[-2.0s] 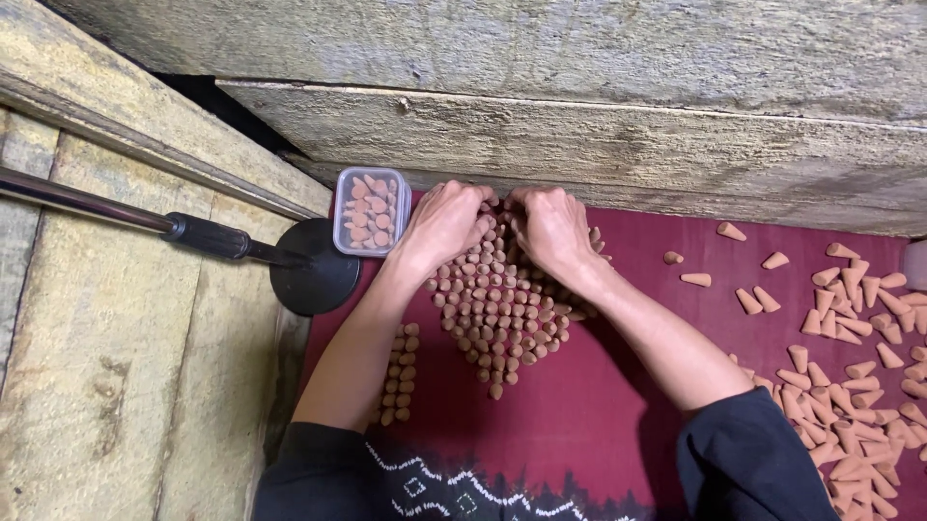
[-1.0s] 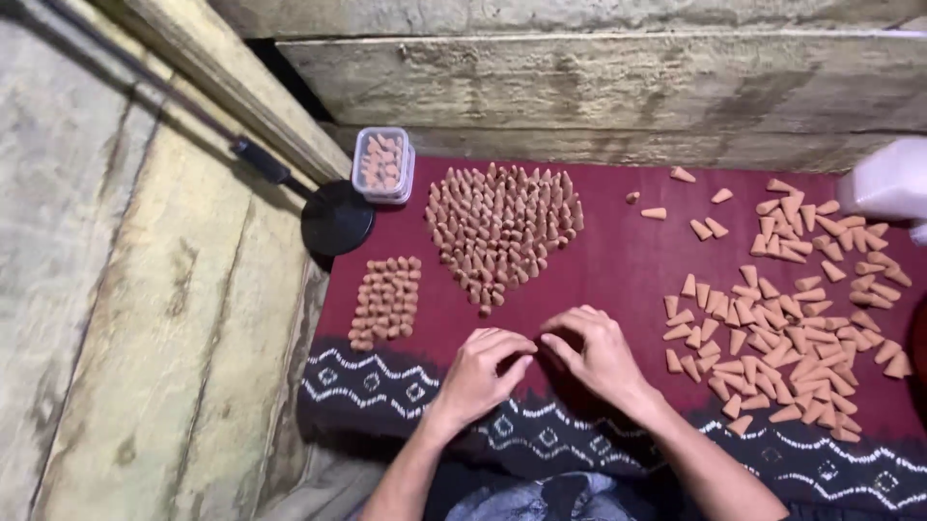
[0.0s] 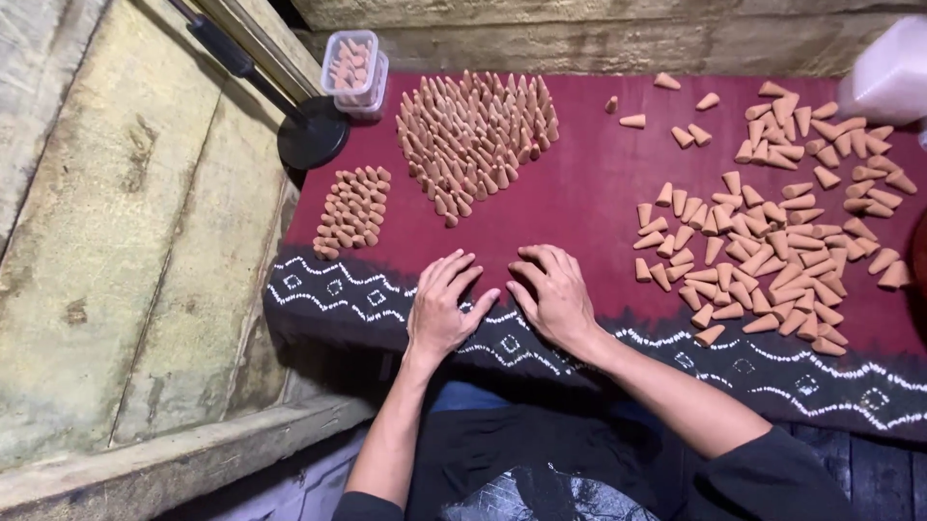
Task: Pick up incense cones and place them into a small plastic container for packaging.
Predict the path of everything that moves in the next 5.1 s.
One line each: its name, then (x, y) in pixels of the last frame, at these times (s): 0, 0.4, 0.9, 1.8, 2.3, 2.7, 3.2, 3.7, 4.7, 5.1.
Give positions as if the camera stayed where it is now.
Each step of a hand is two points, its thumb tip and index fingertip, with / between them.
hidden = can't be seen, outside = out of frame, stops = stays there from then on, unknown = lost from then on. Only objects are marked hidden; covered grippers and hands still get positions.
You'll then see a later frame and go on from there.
small clear plastic container: (892, 67) (892, 67) (892, 67) (892, 67) (892, 67) (892, 67) (892, 67) (892, 67) (903, 79) (909, 79)
left hand: (499, 293)/(482, 269) (491, 283)/(480, 269) (482, 282)/(474, 274) (482, 275)/(476, 270) (484, 274)/(477, 270) (487, 279)/(477, 267) (654, 237)/(655, 214) (905, 69)/(906, 24) (923, 75)/outside outside/(926, 21)
right hand: (508, 283)/(511, 267) (508, 284)/(511, 267) (511, 286)/(514, 269) (514, 282)/(516, 267) (514, 282)/(516, 266) (517, 284)/(519, 266) (712, 227)/(717, 208) outside outside outside

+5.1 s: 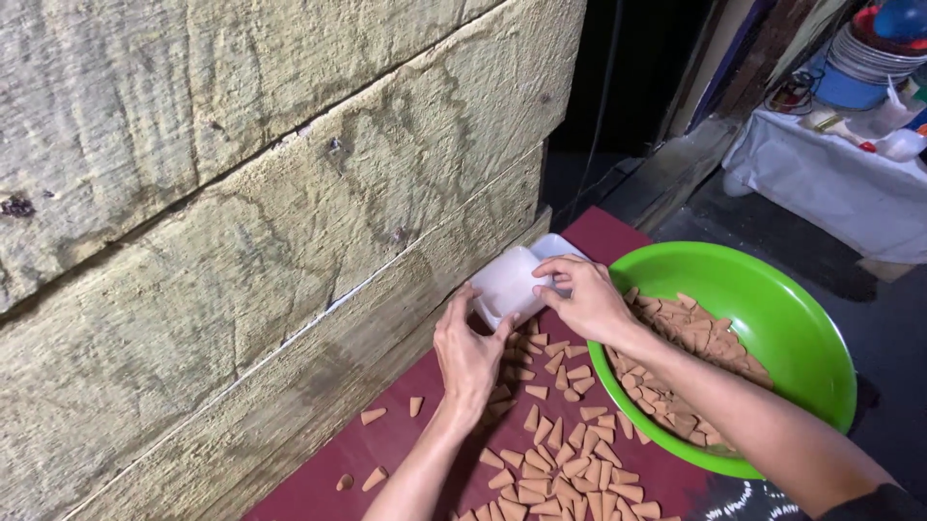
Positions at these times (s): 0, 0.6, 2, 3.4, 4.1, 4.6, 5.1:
small clear plastic container: (510, 284) (509, 278) outside outside outside stops
left hand: (517, 319)/(480, 291) (518, 307)/(494, 294) outside outside outside outside outside
right hand: (540, 292)/(533, 276) (536, 286)/(536, 278) outside outside outside outside outside

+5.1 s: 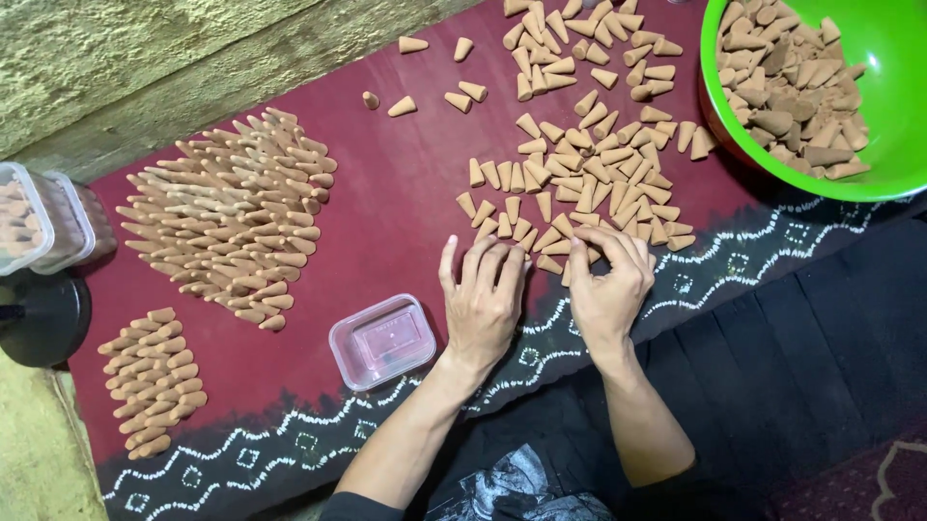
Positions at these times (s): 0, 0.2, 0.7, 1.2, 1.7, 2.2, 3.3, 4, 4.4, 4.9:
tan incense cone: hidden hidden (521, 265) (409, 331) (374, 328) stops
left hand: (526, 259)/(520, 249) (534, 264)/(526, 250) (491, 307)/(488, 295) (346, 352)/(339, 347) (347, 343)/(339, 334) (348, 341)/(343, 330) (399, 341)/(376, 338) (541, 238)/(538, 231) (532, 248)/(540, 230) (537, 260)/(548, 238)
right hand: (578, 239)/(574, 233) (586, 241)/(583, 235) (528, 275)/(531, 265) (403, 340)/(399, 340) (356, 335)/(346, 330) (348, 328)/(343, 327) (419, 298)/(427, 304) (581, 238)/(585, 229) (610, 237)/(617, 234) (617, 244)/(620, 234)

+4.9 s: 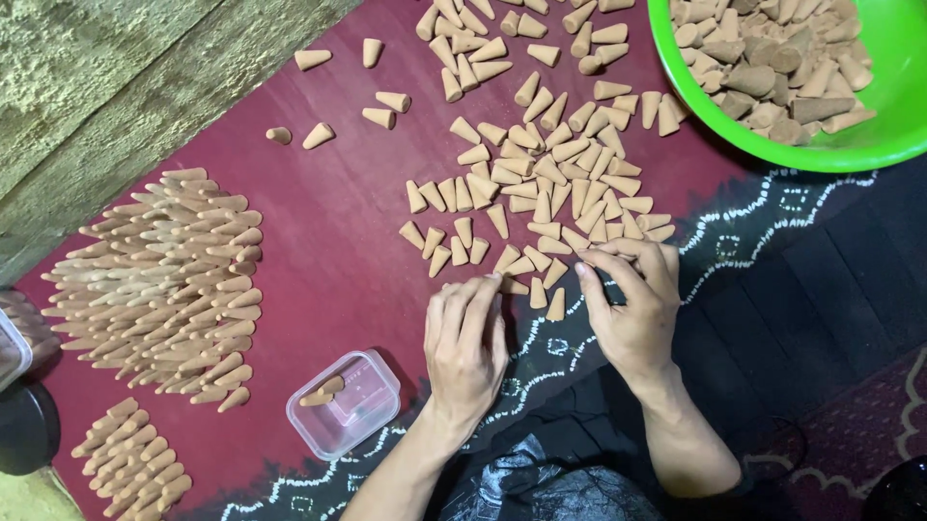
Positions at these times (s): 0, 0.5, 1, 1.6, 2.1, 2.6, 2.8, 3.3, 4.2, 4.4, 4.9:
tan incense cone: (513, 287) (516, 291) (513, 292) (518, 293) hidden hidden hidden hidden hidden hidden (323, 418)
tan incense cone: hidden (591, 259) (591, 259) (593, 268) (601, 268) (602, 265) (597, 267) (593, 281) hidden hidden (341, 403)
left hand: (494, 298)/(501, 275) (501, 305)/(506, 286) (499, 302)/(503, 284) (501, 301)/(505, 280) (501, 307)/(504, 286) (489, 306)/(491, 286) (490, 305)/(490, 290) (470, 399)/(465, 388) (301, 432)/(288, 429) (313, 428)/(301, 426) (314, 427)/(306, 416)
right hand: (582, 261)/(584, 251) (577, 250)/(588, 238) (592, 278)/(597, 261) (600, 278)/(590, 270) (594, 278)/(594, 264) (589, 278)/(596, 255) (585, 278)/(588, 256) (575, 291)/(585, 272) (330, 419)/(318, 406) stops

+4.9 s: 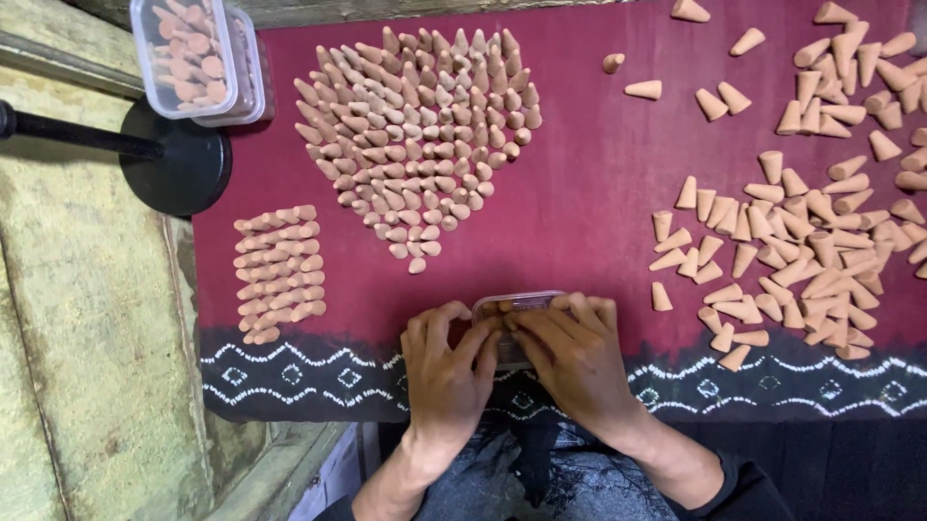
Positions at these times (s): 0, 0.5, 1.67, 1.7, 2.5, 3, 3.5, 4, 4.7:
small clear plastic container: (519, 324) (519, 324) (498, 331) (499, 331) (507, 338) (517, 346) (521, 341) (515, 339) (511, 340)
left hand: (493, 332)/(491, 319) (498, 337)/(482, 317) (498, 351)/(483, 305) (500, 355)/(485, 306) (514, 402)/(490, 328) (516, 412)/(492, 344) (518, 392)/(484, 353) (521, 393)/(481, 357) (517, 390)/(476, 353)
right hand: (512, 329)/(513, 317) (515, 327)/(514, 316) (499, 345)/(501, 334) (498, 347)/(499, 335) (502, 358)/(507, 353) (515, 398)/(541, 369) (518, 389)/(563, 330) (523, 374)/(564, 315) (521, 372)/(557, 314)

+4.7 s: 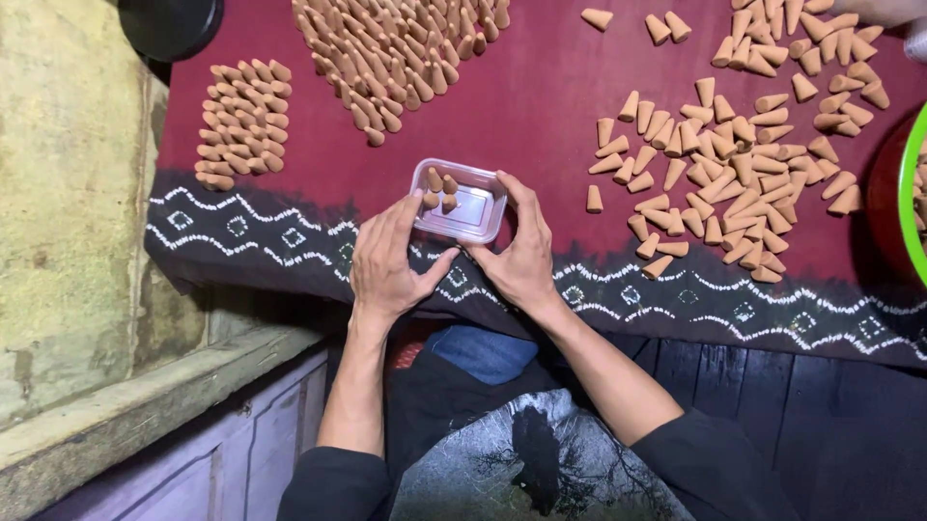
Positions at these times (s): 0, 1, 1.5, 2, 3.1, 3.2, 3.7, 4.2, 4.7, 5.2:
tan incense cone: hidden hidden hidden hidden (596, 273) (569, 297) (427, 250) (437, 211) (441, 203) hidden
tan incense cone: hidden hidden hidden hidden (611, 279) (578, 302) (472, 261) (451, 217) (454, 208) (454, 202)
left hand: (455, 249)/(420, 192) (493, 275)/(459, 240) (660, 195)/(666, 158) (621, 179)/(632, 157) (586, 285)/(592, 275) (557, 306)/(562, 298) (427, 256)/(425, 244) (432, 226)/(440, 214) (434, 220)/(444, 215) (431, 218)/(443, 203)
right hand: (462, 240)/(500, 171) (570, 255)/(596, 200) (733, 222)/(740, 214) (707, 225)/(720, 219) (614, 292)/(619, 284) (573, 306)/(583, 294) (476, 264)/(478, 252) (454, 229)/(450, 220) (460, 221)/(449, 218) (461, 221)/(455, 204)

